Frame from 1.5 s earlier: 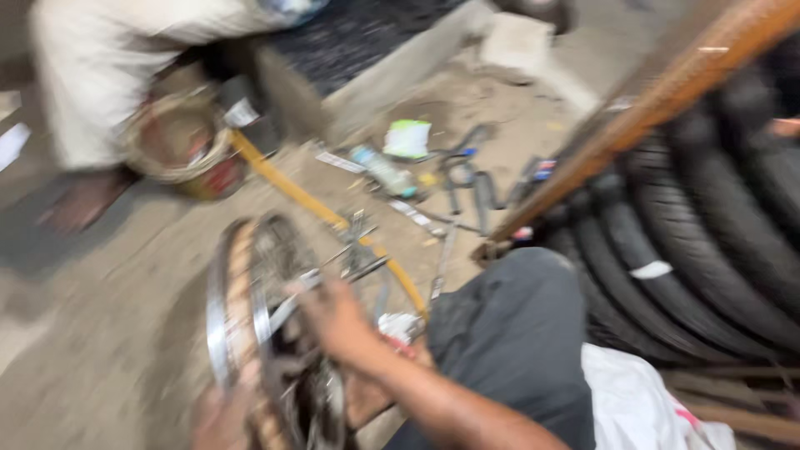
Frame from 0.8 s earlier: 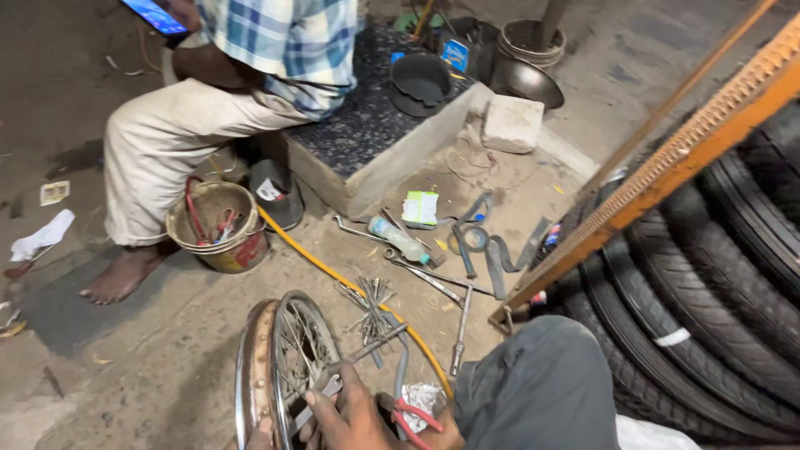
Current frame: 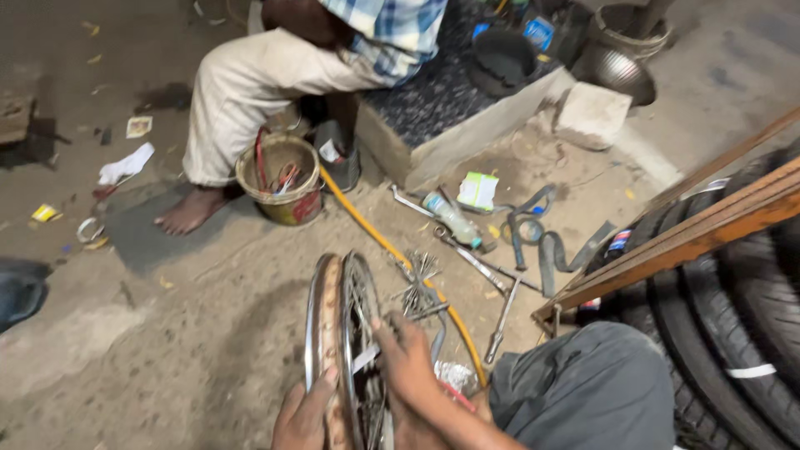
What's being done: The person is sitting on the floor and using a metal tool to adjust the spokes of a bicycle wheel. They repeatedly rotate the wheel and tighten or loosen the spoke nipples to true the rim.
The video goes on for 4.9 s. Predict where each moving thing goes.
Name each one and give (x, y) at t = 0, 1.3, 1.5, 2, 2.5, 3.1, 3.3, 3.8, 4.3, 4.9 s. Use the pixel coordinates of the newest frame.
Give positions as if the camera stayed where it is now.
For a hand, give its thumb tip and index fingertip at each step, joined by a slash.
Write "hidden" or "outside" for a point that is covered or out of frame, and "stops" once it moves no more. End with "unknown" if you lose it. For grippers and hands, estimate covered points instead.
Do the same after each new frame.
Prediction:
rusty spoked wheel rim: (346, 363) (343, 386) (343, 383) stops
small flat silver spanner: (370, 356) (359, 433) stops
left hand: (326, 373)/(336, 372) (318, 364)/(333, 378) (318, 362)/(333, 378) (317, 366)/(332, 382) (320, 361)/(331, 379) (314, 356)/(324, 374) (312, 360)/(325, 373) (314, 360)/(328, 373) (316, 358)/(328, 380) (318, 361)/(326, 389)
right hand: (377, 326)/(387, 333) (464, 412)/(475, 179) (474, 404)/(477, 167) outside/(515, 181) outside/(392, 222) outside/(309, 250) outside/(353, 288) outside/(435, 286) outside/(383, 319) outside/(479, 319)

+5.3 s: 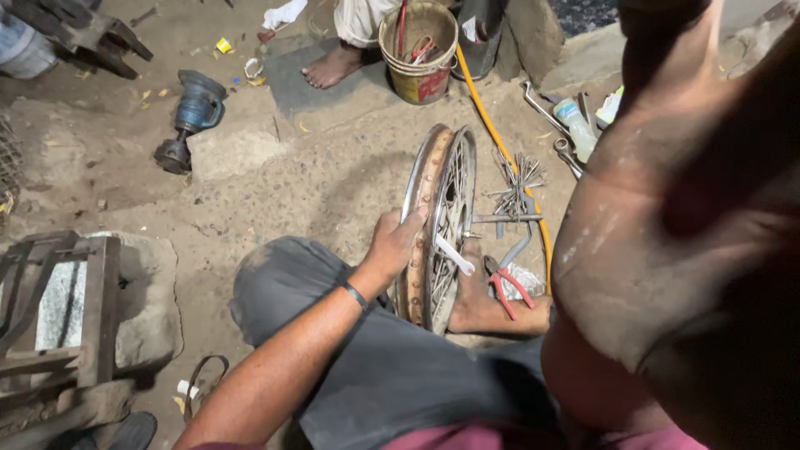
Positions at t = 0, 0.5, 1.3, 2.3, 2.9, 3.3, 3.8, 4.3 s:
small flat silver spanner: (454, 254) (454, 254) (440, 272) (476, 237) (462, 213) (463, 235) (456, 250) (468, 239)
left hand: (421, 212)/(424, 233) (421, 214)/(423, 231) (420, 216)/(428, 230) (405, 207)/(419, 212) (422, 218)/(433, 226) (421, 224)/(431, 229) (414, 224)/(433, 230) (431, 243)/(432, 234)
right hand: (647, 191)/(667, 55) (542, 198)/(545, 164) (421, 300)/(455, 291) (494, 241)/(494, 248) (475, 186)/(469, 196) (488, 213)/(487, 238) (427, 280)/(474, 262) (487, 228)/(482, 233)

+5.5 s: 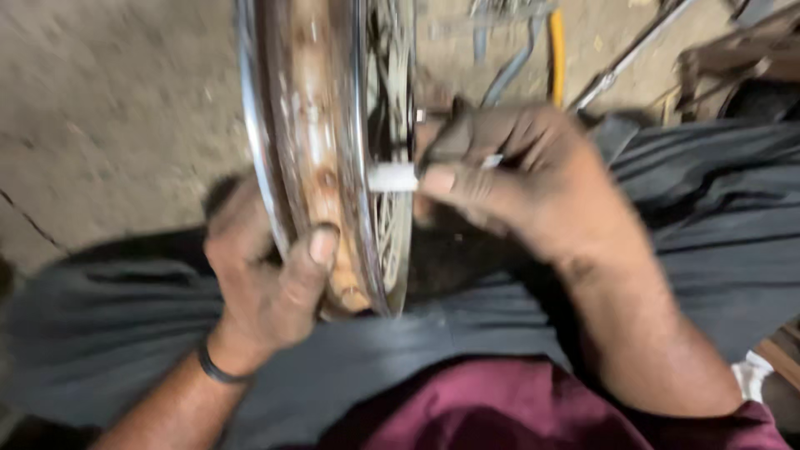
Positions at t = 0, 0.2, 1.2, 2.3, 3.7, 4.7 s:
rusty spoked wheel rim: (330, 131) (337, 93) (345, 92) (350, 89) (334, 150) (318, 144)
small flat silver spanner: (412, 176) (434, 182) (439, 179) (445, 175) (402, 97) (362, 151)
left hand: (331, 233)/(325, 183) (338, 226)/(332, 171) (356, 237)/(352, 193) (358, 230)/(355, 192) (306, 127)/(331, 112) (259, 151)/(276, 126)
right hand: (397, 166)/(404, 181) (457, 186)/(452, 174) (465, 172)/(449, 171) (445, 192)/(449, 152) (386, 115)/(430, 125) (371, 167)/(390, 151)

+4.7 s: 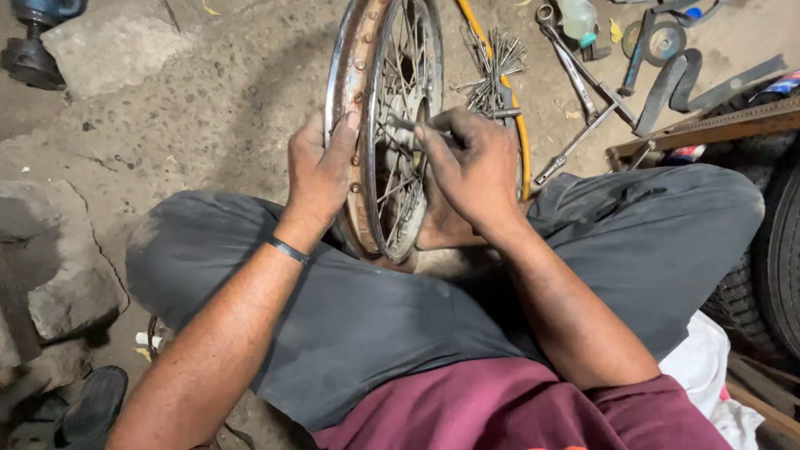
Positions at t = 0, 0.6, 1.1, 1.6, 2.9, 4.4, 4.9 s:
rusty spoked wheel rim: (384, 122) (389, 130) (388, 128) (409, 124) (400, 131) (394, 127) (414, 123)
small flat silver spanner: (410, 126) (411, 141) (413, 152) (449, 108) hidden hidden (441, 134)
left hand: (353, 115)/(359, 114) (370, 112)/(379, 135) (372, 112)/(387, 129) (400, 143)/(409, 169) (386, 124)/(378, 164) (373, 116)/(373, 152) (400, 142)/(398, 131)
right hand: (415, 133)/(425, 132) (416, 119)/(433, 109) (407, 165)/(438, 166) (456, 100)/(466, 102) (413, 134)/(414, 133) (379, 217)/(420, 215) (450, 133)/(446, 138)

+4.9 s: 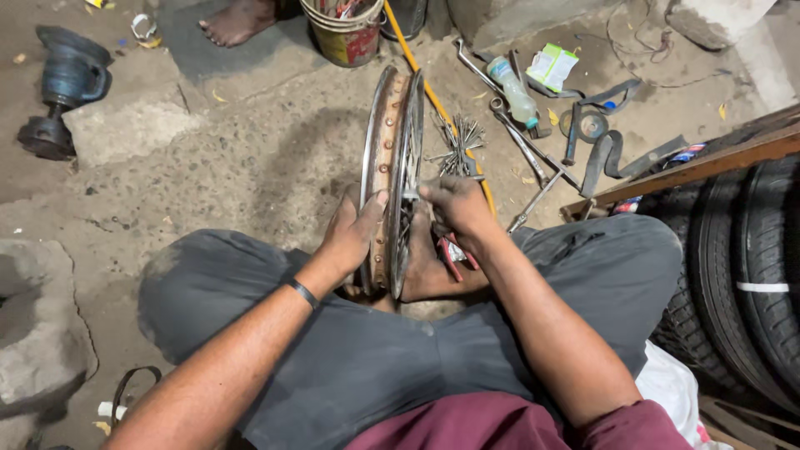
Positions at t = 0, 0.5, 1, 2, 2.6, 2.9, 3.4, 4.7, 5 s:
rusty spoked wheel rim: (392, 184) (366, 185) (380, 187) (385, 192) (385, 191) (383, 186) (382, 181) (382, 181) (378, 188)
small flat silver spanner: (415, 194) (406, 202) (409, 194) (415, 178) (430, 155) (413, 186) (415, 164) (422, 166) (399, 198)
left hand: (380, 198)/(379, 191) (341, 173)/(357, 180) (369, 181)/(384, 192) (373, 183)/(375, 186) (373, 181)/(368, 203) (369, 184)/(371, 183) (376, 186)/(376, 198) (375, 185)/(379, 181) (369, 180)/(377, 195)
right hand: (423, 192)/(420, 197) (422, 195)/(422, 204) (401, 123)/(398, 139) (427, 165)/(426, 161) (447, 143)/(452, 140) (425, 191)/(415, 181) (420, 160)/(422, 143) (439, 174)/(445, 170) (403, 200)/(410, 192)

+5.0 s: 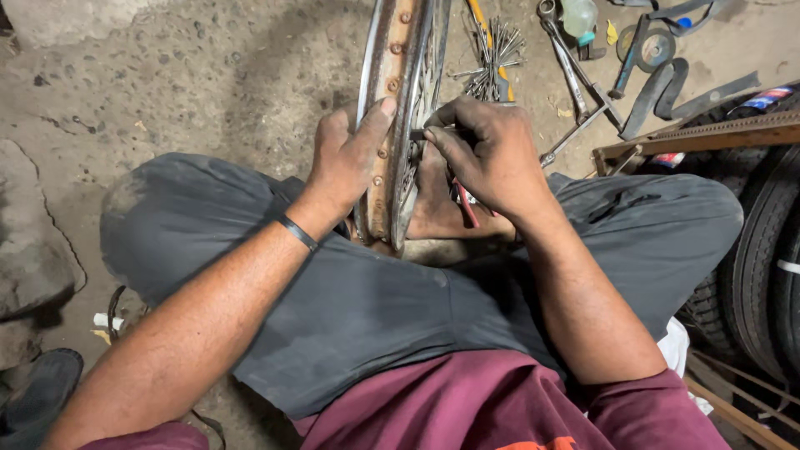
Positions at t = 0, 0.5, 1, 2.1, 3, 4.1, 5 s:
rusty spoked wheel rim: (398, 115) (394, 105) (406, 94) (400, 94) (401, 99) (416, 112) (407, 109)
small flat silver spanner: (424, 132) (426, 154) hidden (419, 128) hidden (446, 137) (436, 137)
left hand: (387, 105)/(395, 123) (386, 99)/(377, 135) (397, 80)/(386, 117) (379, 102)/(380, 126) (384, 107)/(390, 118) (412, 102)/(404, 114) (403, 106)/(401, 125)
right hand: (429, 135)/(438, 125) (444, 158)/(462, 159) (405, 156)/(396, 152) (402, 146)/(418, 140) (423, 130)/(448, 109) (441, 150)/(452, 170) (446, 130)/(443, 148)

